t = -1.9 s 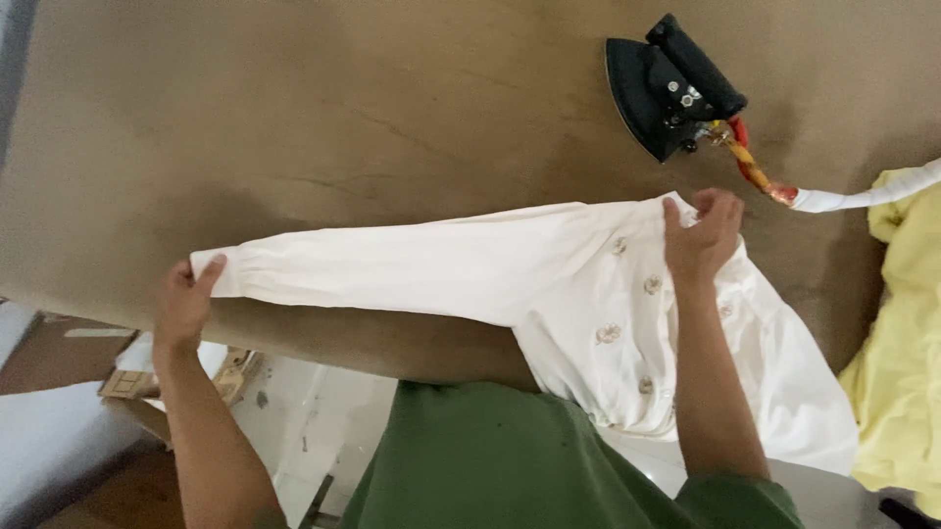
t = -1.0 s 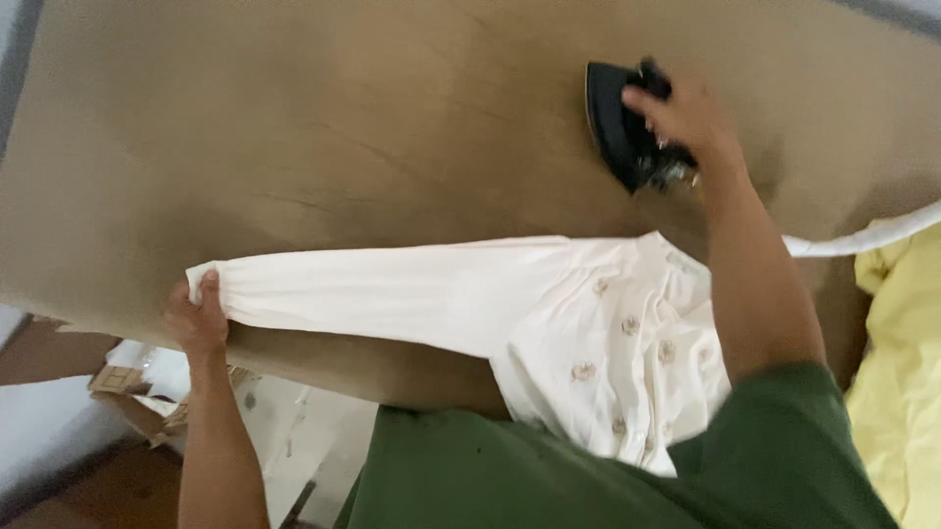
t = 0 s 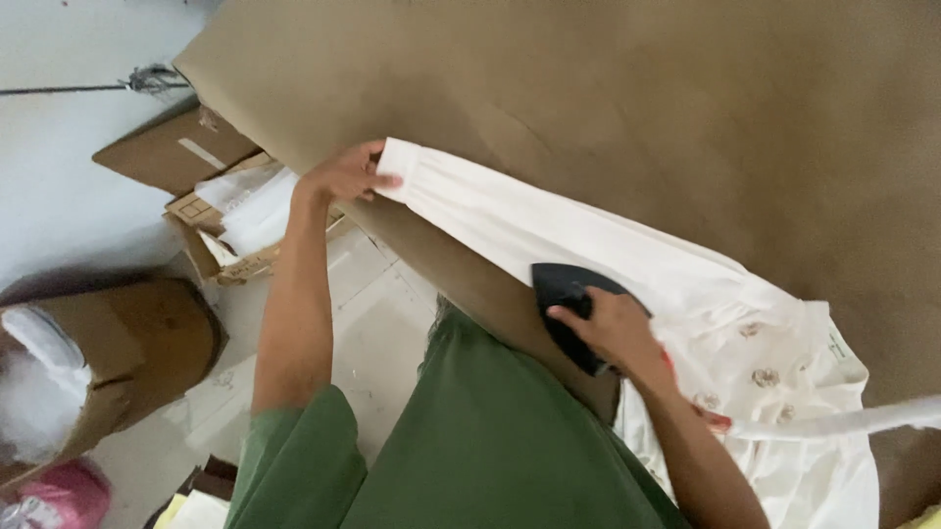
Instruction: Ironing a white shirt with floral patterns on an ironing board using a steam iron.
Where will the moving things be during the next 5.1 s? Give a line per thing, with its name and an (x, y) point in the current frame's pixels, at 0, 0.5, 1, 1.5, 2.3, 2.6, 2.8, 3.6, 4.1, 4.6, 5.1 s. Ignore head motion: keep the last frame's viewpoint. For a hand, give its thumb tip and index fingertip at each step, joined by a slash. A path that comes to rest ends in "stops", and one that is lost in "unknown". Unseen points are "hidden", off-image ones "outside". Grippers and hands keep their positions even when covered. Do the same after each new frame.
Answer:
black steam iron with wrapped hose: (585, 312) (426, 194) (401, 189) (600, 218) (642, 268) (611, 298) (735, 235) (840, 146) stops
white floral shirt: (720, 367) (730, 381) (730, 381) (730, 381) (730, 381) (730, 381) (730, 381) (714, 406) (563, 422) (600, 350) (587, 275)
left hand: (406, 180)/(396, 146) (346, 161)/(355, 120) (357, 84)/(385, 105) (433, 173)/(437, 145) (439, 179)/(430, 150) (444, 176)/(433, 149) (454, 172)/(434, 143) (709, 272)/(694, 261) (424, 306)/(417, 288) (489, 108)/(479, 96) (380, 176)/(350, 142)
right hand: (551, 310)/(586, 321) (378, 178)/(417, 175) (354, 169)/(371, 151) (581, 174)/(614, 200) (621, 244)/(641, 265) (572, 301)/(592, 298) (728, 199)/(744, 215) (851, 456)/(887, 460) outside unknown

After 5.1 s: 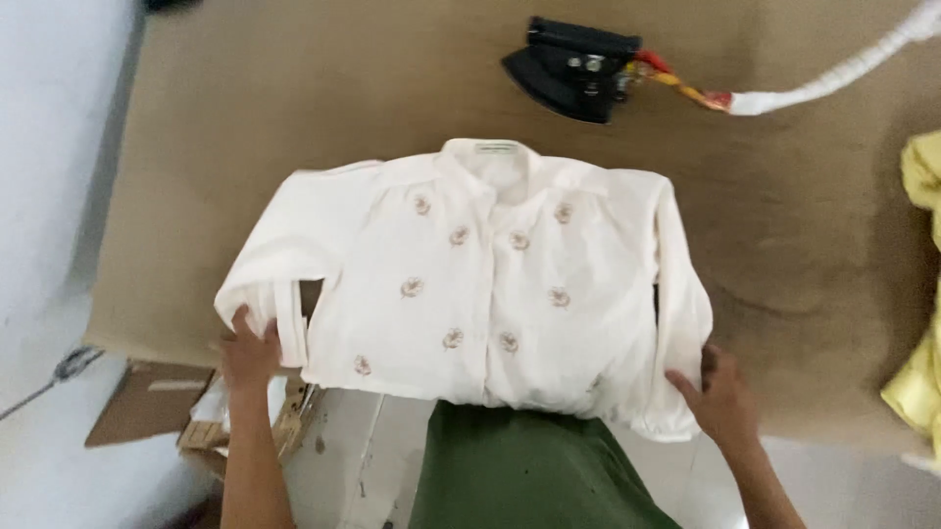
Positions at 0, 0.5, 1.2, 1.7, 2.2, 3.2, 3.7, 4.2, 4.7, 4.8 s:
left hand: (260, 308)/(229, 298) (302, 301)/(269, 284) (347, 293)/(331, 278) (481, 204)/(476, 195) (474, 183)/(473, 187) (476, 207)/(478, 202) (466, 209)/(470, 203) (475, 202)/(475, 198) (423, 182)/(409, 159) (417, 173)/(405, 169)
right hand: (669, 365)/(711, 349) (691, 330)/(713, 341) (646, 326)/(659, 323) (503, 210)/(501, 202) (500, 196)/(495, 188) (480, 204)/(475, 187) (480, 220)/(478, 206) (484, 214)/(483, 210) (539, 200)/(546, 169) (560, 185)/(570, 177)

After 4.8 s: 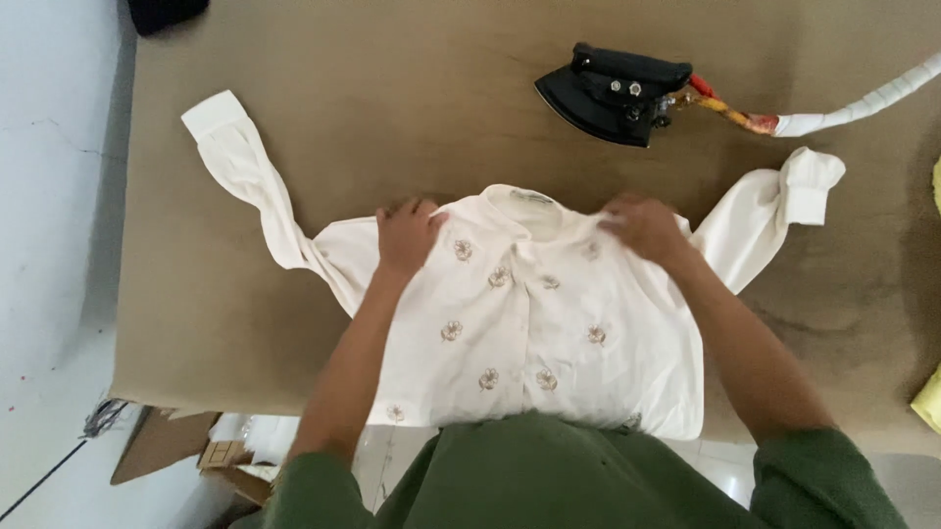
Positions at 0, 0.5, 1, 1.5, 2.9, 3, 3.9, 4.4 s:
white floral shirt: (522, 320) (520, 299) stops
left hand: (445, 211)/(430, 204) (498, 216)/(507, 206) (513, 217)/(498, 217) (519, 211)/(513, 208) (514, 209)/(498, 211) (505, 199)/(488, 194) (421, 192)/(402, 189) (279, 243)/(243, 248)
right hand: (598, 221)/(606, 209) (548, 228)/(544, 208) (515, 244)/(520, 227) (529, 222)/(524, 212) (533, 221)/(535, 201) (534, 214)/(547, 193) (604, 192)/(635, 194) (731, 226)/(781, 198)

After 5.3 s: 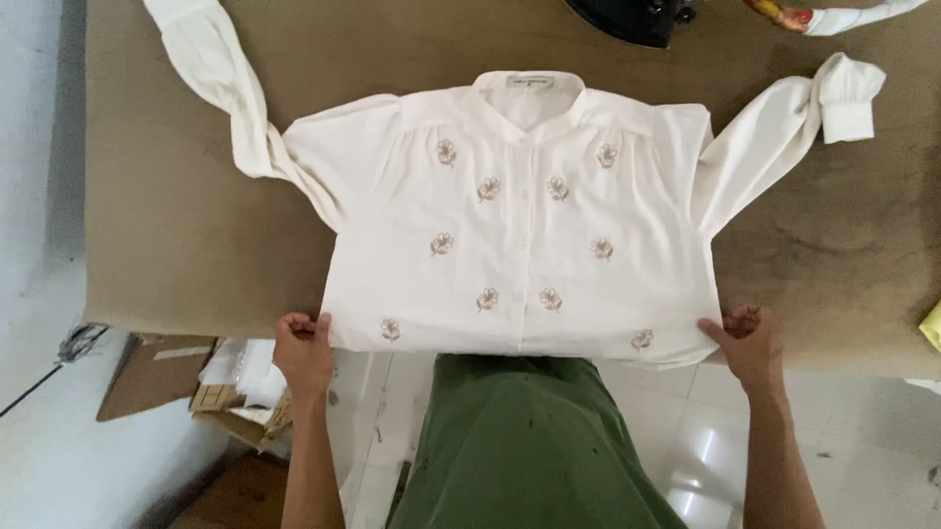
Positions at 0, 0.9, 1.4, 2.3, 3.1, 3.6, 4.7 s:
black steam iron with wrapped hose: (632, 18) (632, 18) outside (636, 70) (548, 238) (566, 267) (525, 249)
white floral shirt: (518, 228) (528, 198) (532, 172) (518, 232) (496, 237) (511, 232) (511, 232)
left hand: (324, 315)/(309, 322) (487, 116)/(485, 100) (452, 106)/(447, 89) (523, 169)/(518, 131) (531, 140)/(513, 130) (469, 99)/(451, 64) (485, 74)/(474, 58)
right hand: (701, 321)/(731, 319) (566, 109)/(563, 97) outside (665, 32)/(660, 19) (520, 189)/(547, 196) (529, 243)/(565, 238) (521, 272)/(536, 250)

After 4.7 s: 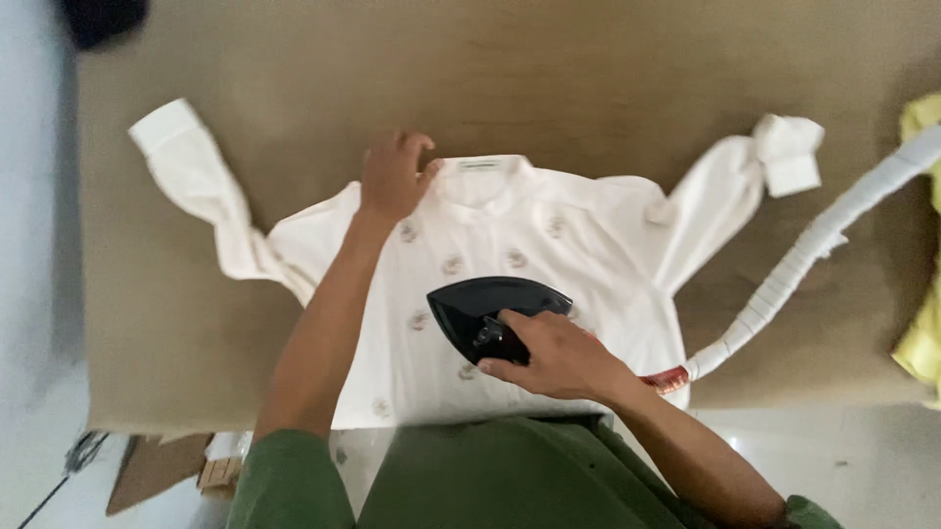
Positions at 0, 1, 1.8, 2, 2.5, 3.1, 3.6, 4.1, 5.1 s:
black steam iron with wrapped hose: (497, 317) (578, 303) (772, 286) (762, 248) (762, 248) (762, 248) (762, 248) (762, 248) (753, 240)
white floral shirt: (485, 287) (485, 287) (486, 284) (495, 290) (502, 185) stops
left hand: (445, 159)/(433, 145) (592, 160)/(572, 163) (371, 197)/(343, 186) (362, 194)/(344, 189) outside (467, 175)/(461, 144) (595, 303)/(607, 273) (609, 321)/(598, 291) (716, 356)/(715, 344)
right hand: (483, 365)/(499, 333) (557, 319)/(567, 304) (761, 253)/(801, 238) (625, 186)/(654, 152) outside (760, 159)/(786, 128) (736, 171)/(773, 142) (680, 332)/(691, 317) (767, 215)/(798, 211)

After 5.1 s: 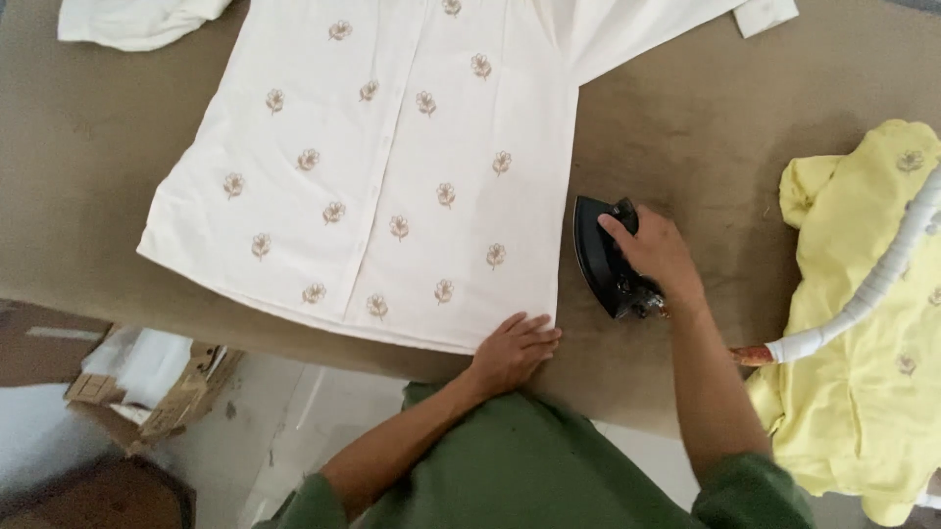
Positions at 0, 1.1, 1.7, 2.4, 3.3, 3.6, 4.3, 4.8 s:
black steam iron with wrapped hose: (615, 256) (542, 271) (484, 336) (521, 339) (430, 197) (417, 310) (492, 277) (480, 236)
left hand: (554, 356)/(557, 345) (534, 355)/(540, 340) (359, 341)/(342, 319) (357, 316)/(307, 292) (393, 344)/(391, 307) (350, 294)/(359, 286) (437, 347)/(442, 326) (345, 337)/(341, 308)
right hand: (605, 220)/(635, 224) (526, 234)/(550, 248) (429, 359)/(459, 331) (462, 343)/(497, 311) (386, 139)/(429, 156) (366, 279)/(398, 287) (443, 271)/(471, 262) (436, 203)/(471, 208)

